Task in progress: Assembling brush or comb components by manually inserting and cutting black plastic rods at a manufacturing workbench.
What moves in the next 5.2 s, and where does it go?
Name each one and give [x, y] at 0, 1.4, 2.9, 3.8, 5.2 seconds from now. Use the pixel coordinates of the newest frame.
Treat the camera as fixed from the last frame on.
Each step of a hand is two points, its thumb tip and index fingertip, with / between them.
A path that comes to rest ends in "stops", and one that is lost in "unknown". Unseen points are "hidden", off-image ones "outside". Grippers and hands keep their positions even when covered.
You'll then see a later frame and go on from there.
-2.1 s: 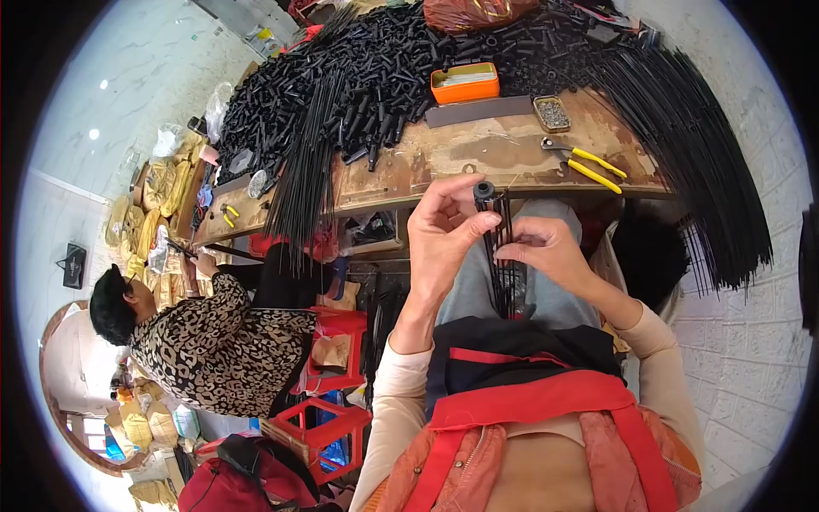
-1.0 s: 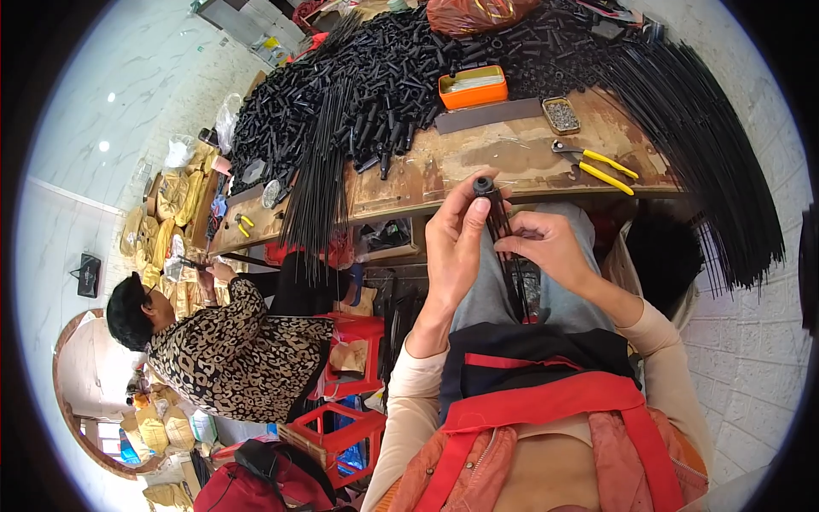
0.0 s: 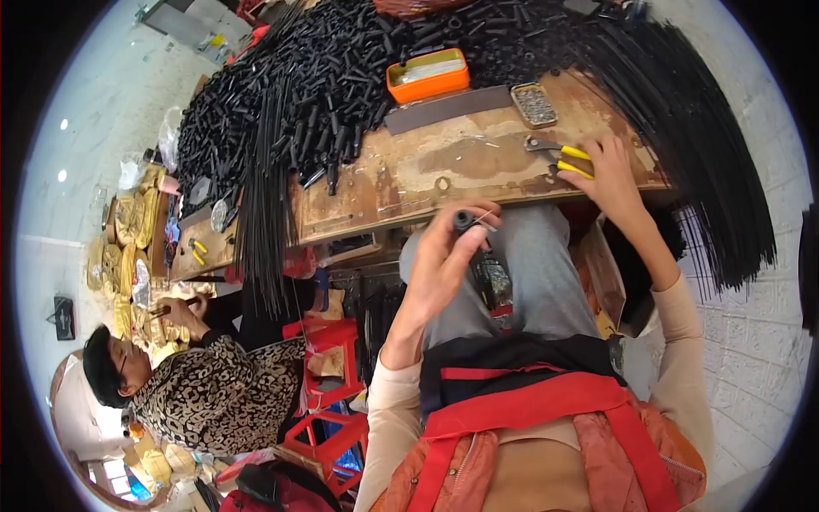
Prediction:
black rod assembly with round plastic hub: [477, 253] [492, 312] [505, 310] [493, 312] [478, 329]
yellow-handled cutting pliers: [563, 156] [564, 337] [602, 330] [568, 341] [573, 80]
left hand: [480, 227]/[489, 218] [516, 308]/[519, 266] [528, 307]/[534, 267] [509, 307]/[502, 295] [479, 325]/[497, 265]
right hand: [574, 168]/[586, 147] [565, 277]/[550, 246] [590, 317]/[590, 279] [571, 325]/[579, 325] [540, 79]/[536, 86]

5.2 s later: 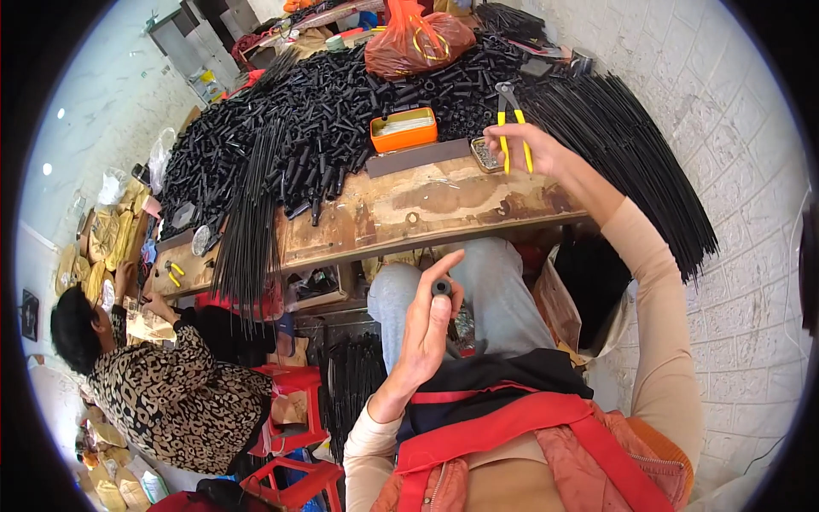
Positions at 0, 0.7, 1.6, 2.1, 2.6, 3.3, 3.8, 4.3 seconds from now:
black rod assembly with round plastic hub: [447, 307] [477, 316] [454, 293] [433, 282] [461, 290] [470, 295] [462, 285] [271, 349]
yellow-handled cutting pliers: [513, 125] [532, 287] [521, 259] [466, 215] [526, 285] [537, 290] [524, 272] [549, 165]
left hand: [447, 297]/[458, 260] [477, 291]/[500, 266] [452, 271]/[474, 245] [418, 248]/[447, 224] [454, 263]/[477, 273] [474, 282]/[488, 289] [466, 264]/[478, 277] [167, 160]/[237, 151]
right hand: [491, 130]/[488, 136] [509, 293]/[508, 282] [482, 272]/[477, 259] [473, 249]/[477, 237] [527, 291]/[510, 280] [543, 306]/[537, 303] [526, 290]/[515, 275] [557, 175]/[556, 156]

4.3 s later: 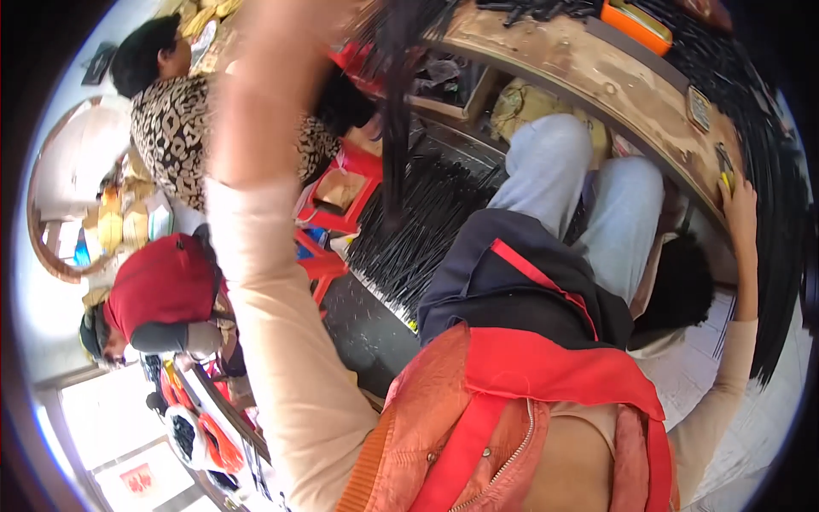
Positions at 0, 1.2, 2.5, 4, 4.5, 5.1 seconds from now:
yellow-handled cutting pliers: [726, 169] [737, 189] stops
bunch of thin black rods: hidden hidden hidden outside [639, 46] [631, 52]
right hand: [725, 183]/[734, 170] [743, 218]/[752, 222] [759, 212]/[765, 216] unknown

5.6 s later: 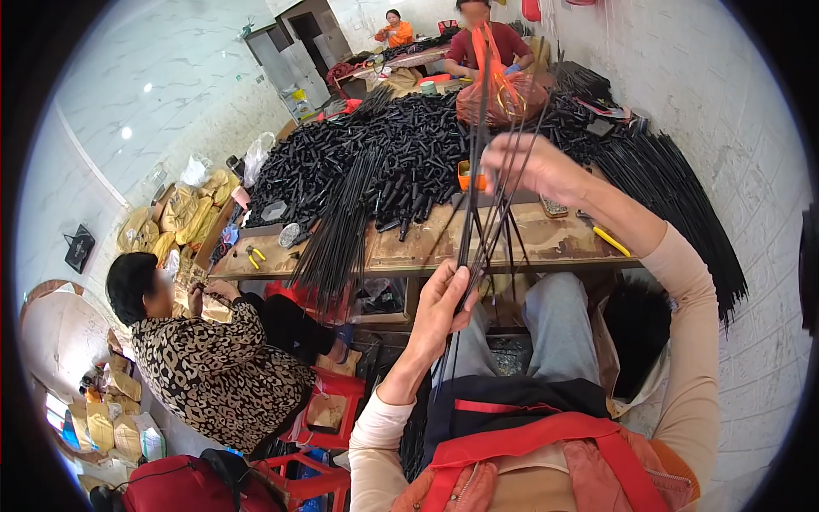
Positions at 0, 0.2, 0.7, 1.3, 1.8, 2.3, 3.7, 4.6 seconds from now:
bunch of thin black rods: [470, 230] [455, 246] [411, 230] [458, 208] [503, 218] [505, 229] [505, 216] [500, 198]
single thin black rod: [512, 186] [517, 136] [617, 46] hidden hidden hidden hidden hidden
left hand: [462, 271]/[476, 277] [445, 297]/[458, 302] [419, 247]/[431, 251] [461, 212]/[475, 214] [499, 213]/[522, 218] [498, 220]/[524, 224] [502, 210]/[504, 197] [513, 235]/[513, 204]
right hand: [491, 153]/[488, 165] [561, 57]/[550, 60] [603, 60]/[592, 63] [472, 149]/[476, 165] [486, 121]/[468, 134] [500, 160]/[476, 165] [501, 271]/[496, 260] [491, 167]/[493, 167]

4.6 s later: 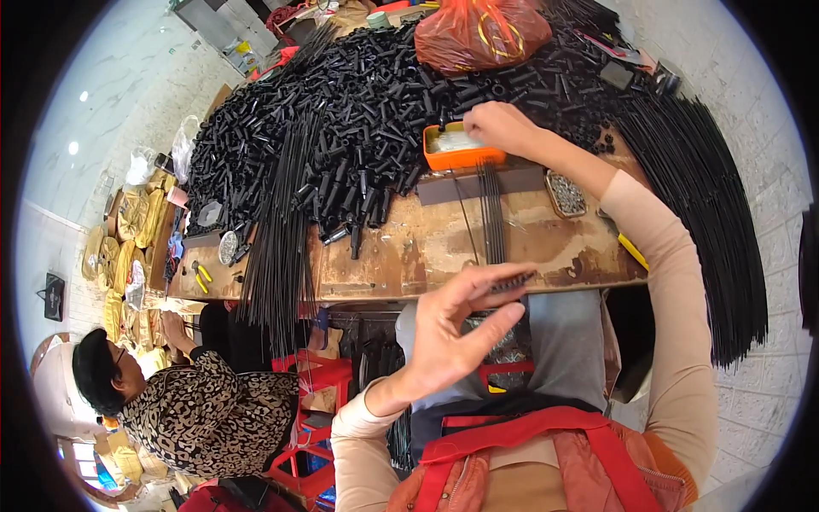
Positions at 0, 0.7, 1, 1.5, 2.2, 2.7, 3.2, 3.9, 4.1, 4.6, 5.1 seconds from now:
bunch of thin black rods: [495, 243] [484, 270] [487, 282] [486, 282] [491, 284] [491, 281] [492, 285] [492, 238] [496, 237] [496, 240] [494, 243]
thin silver wire: hidden hidden [499, 235] [497, 232] [509, 256] [508, 251] [498, 255] [520, 300] [523, 306] [506, 297] [509, 299]
left hand: [516, 313]/[519, 259] [491, 265]/[488, 222] [488, 250]/[497, 230] [481, 247]/[489, 225] [501, 266]/[506, 234] [498, 265]/[506, 231] [498, 265]/[507, 233] [505, 302]/[516, 242] [509, 300]/[520, 248] [505, 302]/[526, 243] [500, 304]/[522, 247]
right hand: [471, 132]/[473, 130] [525, 186]/[491, 160] [569, 259]/[516, 236] [569, 251]/[519, 225] [556, 272]/[533, 252] [578, 261]/[553, 241] [566, 261]/[542, 245] [481, 140]/[478, 135] [466, 138]/[468, 136] [507, 155]/[494, 149] [526, 169]/[506, 161]

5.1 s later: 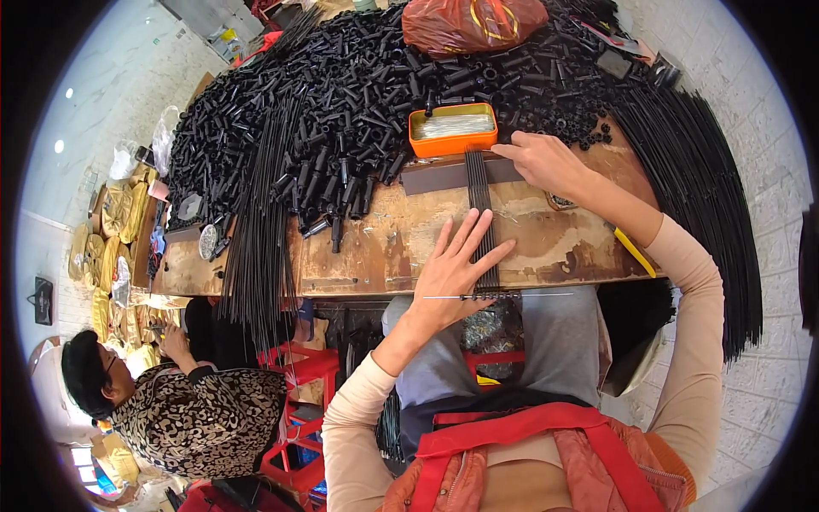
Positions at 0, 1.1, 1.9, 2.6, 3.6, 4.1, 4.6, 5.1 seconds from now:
bunch of thin black rods: [484, 237] [484, 235] [485, 231] hidden [481, 297] [482, 266] [556, 296] hidden
thin silver wire: [499, 296] [492, 293] [499, 284] hidden [474, 428] hidden hidden hidden
right hand: [520, 158]/[498, 149] [505, 152]/[501, 146] [462, 116]/[460, 115] [521, 159]/[502, 153] [485, 157]/[477, 150] [489, 337]/[466, 318] [576, 266]/[506, 238] [557, 280]/[555, 246]

